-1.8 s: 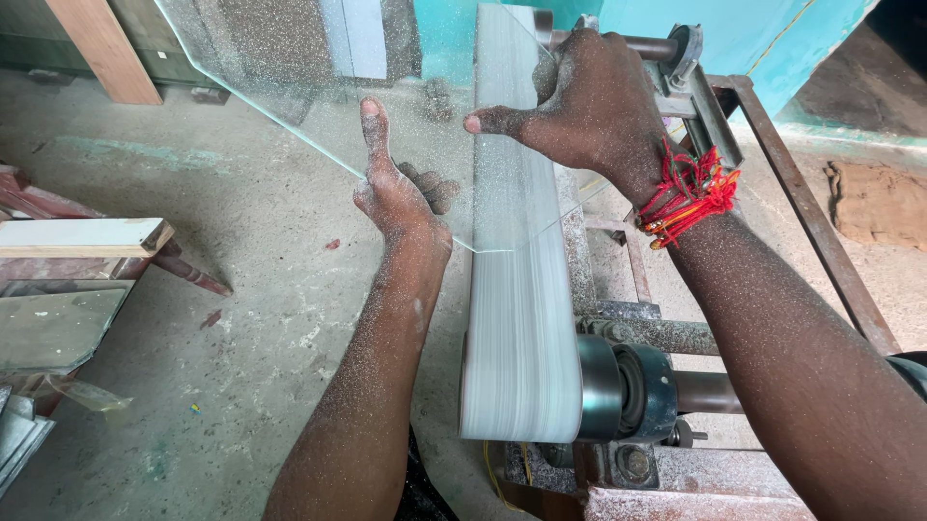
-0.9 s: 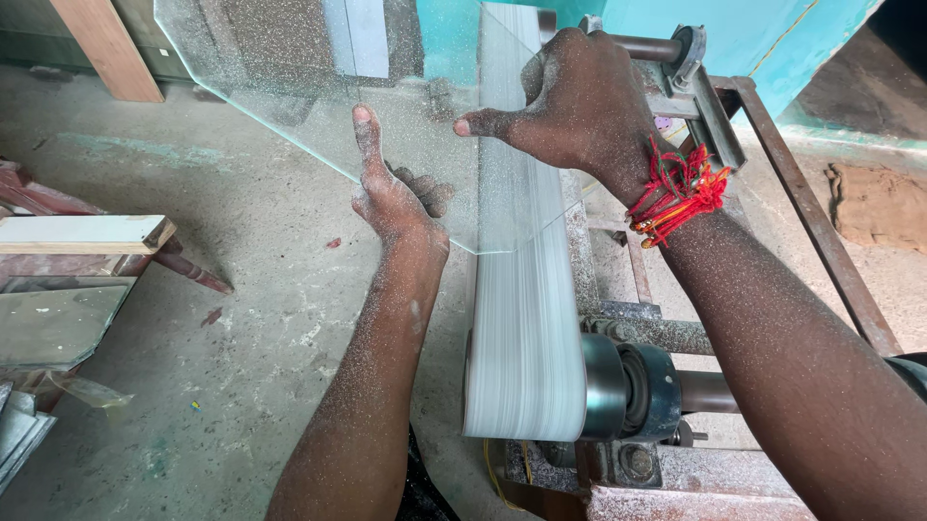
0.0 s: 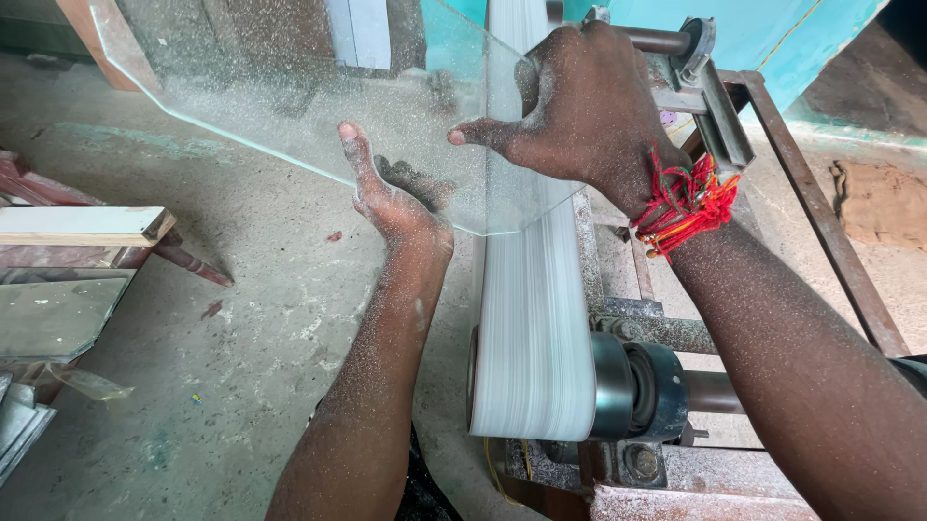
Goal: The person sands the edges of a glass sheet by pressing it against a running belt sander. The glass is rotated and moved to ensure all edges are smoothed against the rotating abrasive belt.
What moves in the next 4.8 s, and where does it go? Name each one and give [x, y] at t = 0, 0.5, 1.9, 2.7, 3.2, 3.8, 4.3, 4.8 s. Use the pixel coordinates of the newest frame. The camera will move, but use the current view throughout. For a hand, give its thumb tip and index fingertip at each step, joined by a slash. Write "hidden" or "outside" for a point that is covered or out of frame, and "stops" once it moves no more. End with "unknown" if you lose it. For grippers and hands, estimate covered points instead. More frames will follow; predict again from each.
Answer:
clear glass sheet with cut corners: [345, 84] [343, 86] [351, 85] [349, 86] [367, 86] [378, 87] [388, 67] [549, 75]
left hand: [348, 136]/[374, 135] [350, 139]/[378, 137] [356, 131]/[380, 133] [355, 131]/[378, 131] [361, 117]/[390, 134] [366, 113]/[407, 137] [376, 96]/[395, 123] [510, 57]/[474, 105]
right hand: [470, 147]/[546, 106] [469, 146]/[549, 109] [472, 141]/[554, 124] [475, 139]/[552, 119] [470, 129]/[543, 82] [469, 127]/[534, 52] [494, 126]/[552, 99] [575, 134]/[588, 142]

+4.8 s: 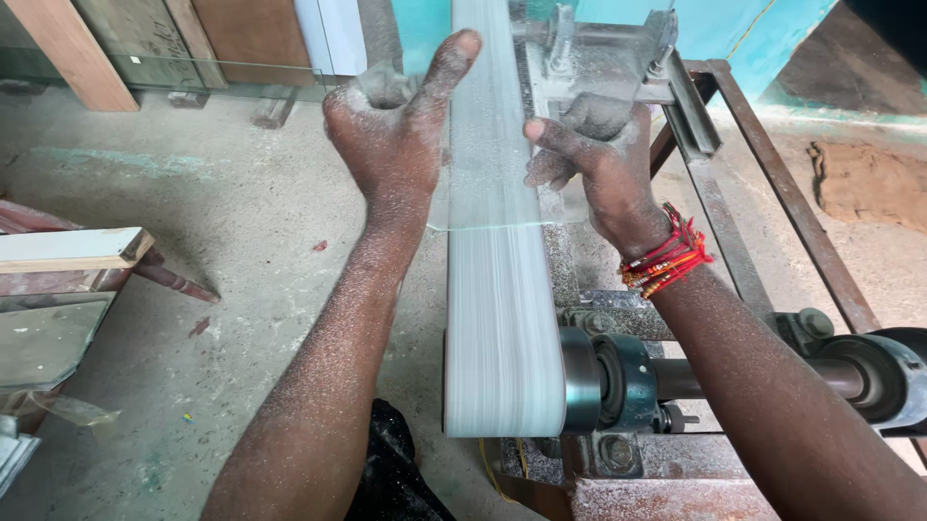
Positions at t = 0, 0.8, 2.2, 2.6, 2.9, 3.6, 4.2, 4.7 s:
clear glass sheet with cut corners: [504, 72] [526, 80] [510, 86] [503, 85] [504, 85] [516, 69] [521, 71] [527, 71]
left hand: [461, 57]/[432, 106] [505, 72]/[468, 93] [490, 73]/[450, 108] [479, 78]/[451, 109] [480, 78]/[448, 119] [486, 91]/[450, 133] [494, 104]/[447, 135] [500, 107]/[452, 134]
right hand: [535, 129]/[549, 136] [550, 131]/[574, 118] [531, 134]/[541, 135] [530, 138]/[541, 132] [530, 138]/[542, 139] [532, 154]/[547, 150] [537, 160]/[575, 135] [543, 159]/[586, 135]

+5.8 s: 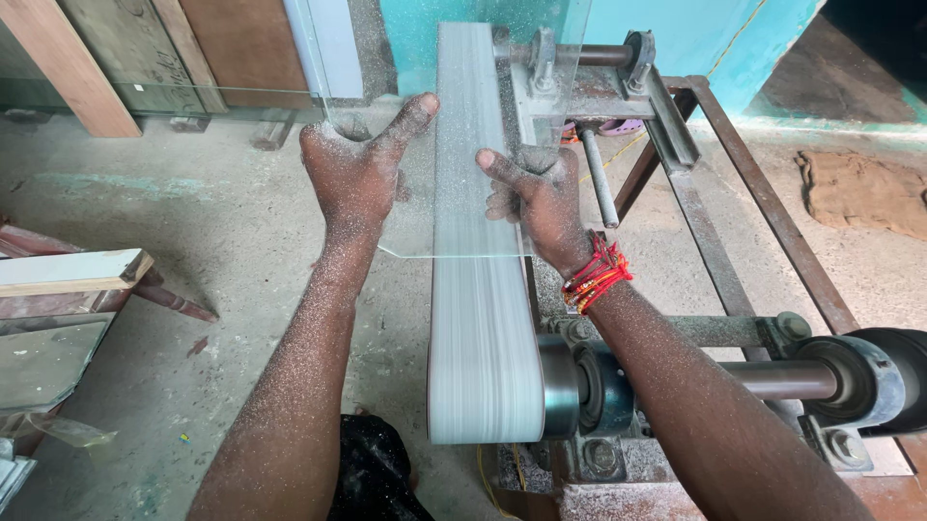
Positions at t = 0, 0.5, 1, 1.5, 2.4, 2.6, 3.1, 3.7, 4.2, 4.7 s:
clear glass sheet with cut corners: [443, 98] [430, 101] [421, 101] stops
left hand: [428, 108]/[391, 121] [411, 107]/[380, 122] [398, 109]/[330, 122] [393, 104]/[327, 119] [402, 101]/[347, 119] [403, 100]/[339, 113] [403, 105]/[342, 115] [403, 103]/[335, 110] [399, 109]/[339, 116] [397, 105]/[329, 118]
right hand: [483, 160]/[504, 190] [471, 159]/[491, 193] [468, 156]/[482, 190] [469, 155]/[477, 183] stops

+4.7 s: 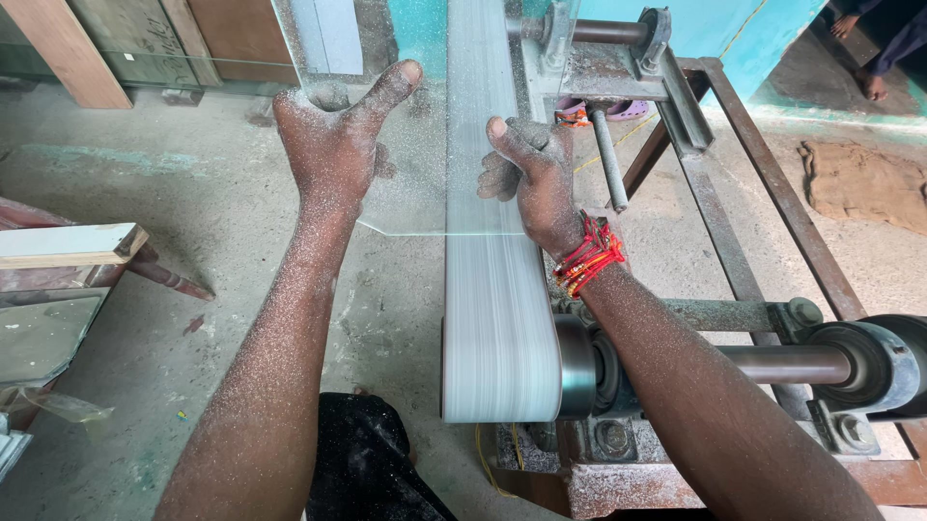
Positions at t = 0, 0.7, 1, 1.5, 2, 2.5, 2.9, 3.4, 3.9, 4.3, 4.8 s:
left hand: [406, 77]/[332, 89] [408, 74]/[349, 89] [409, 72]/[338, 84] [412, 71]/[357, 90] [408, 75]/[335, 80] [409, 73]/[342, 83] [408, 74]/[352, 88] [410, 73]/[348, 88] stops

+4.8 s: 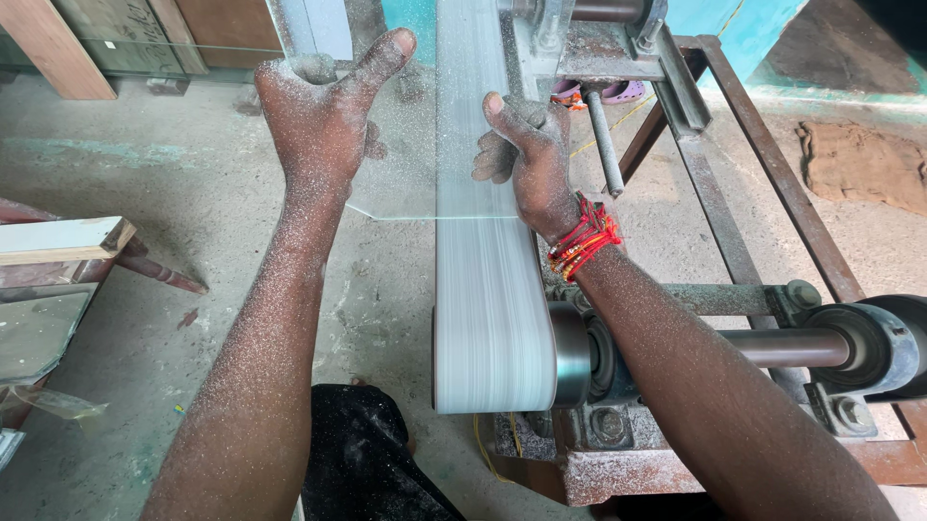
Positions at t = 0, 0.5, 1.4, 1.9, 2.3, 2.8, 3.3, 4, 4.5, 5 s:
clear glass sheet with cut corners: [423, 58] [424, 60] [455, 58] [475, 59] [495, 61] [515, 63] [507, 55] [429, 61] [418, 67] [437, 60]
left hand: [398, 48]/[328, 66] [397, 47]/[331, 67] [436, 42]/[393, 70] [457, 49]/[404, 68] [478, 47]/[424, 59] [504, 48]/[449, 103] [493, 48]/[449, 88] [414, 57]/[385, 82] [399, 59]/[342, 75] [423, 62]/[379, 80]
right hand: [493, 101]/[490, 129] [495, 101]/[490, 139] [525, 95]/[517, 133] [542, 95]/[541, 117] [557, 95]/[560, 107] [575, 102]/[557, 119] [569, 101]/[572, 101] [500, 100]/[505, 149] [488, 98]/[492, 150] [512, 103]/[508, 136]

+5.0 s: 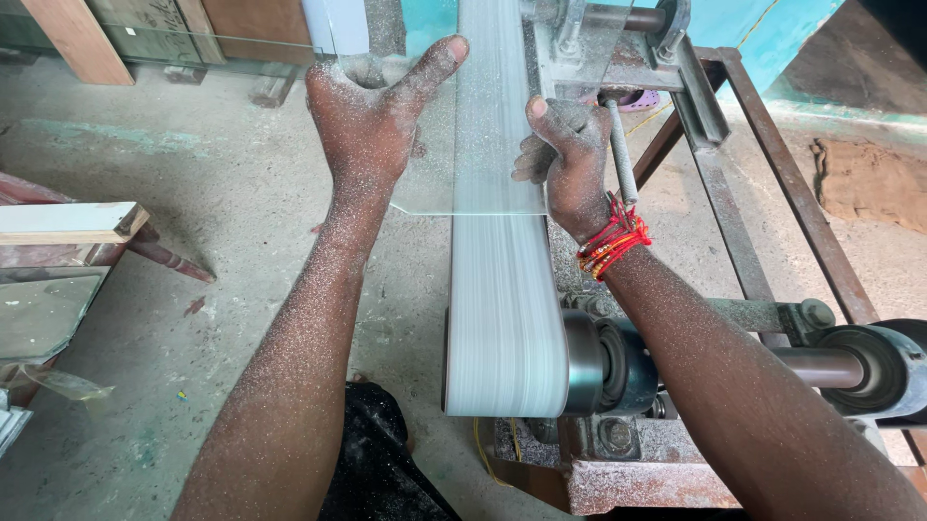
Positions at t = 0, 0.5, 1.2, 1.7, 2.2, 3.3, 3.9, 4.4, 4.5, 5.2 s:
clear glass sheet with cut corners: [466, 58] [520, 63] [517, 62] [447, 59] [455, 60] [477, 64] [465, 63] [535, 58] [531, 60] [450, 65]
left hand: [453, 58]/[407, 75] [506, 54]/[455, 96] [503, 43]/[452, 88] [430, 43]/[392, 64] [440, 46]/[404, 68] [465, 45]/[413, 57] [452, 48]/[416, 88] [530, 36]/[478, 94] [525, 38]/[475, 90] [439, 54]/[395, 79]
right hand: [538, 104]/[531, 138] [584, 101]/[582, 111] [581, 95]/[571, 119] [516, 86]/[520, 138] [529, 89]/[526, 130] [551, 96]/[544, 132] [540, 91]/[534, 129] [606, 95]/[594, 109] [600, 94]/[585, 108] [524, 97]/[526, 142]

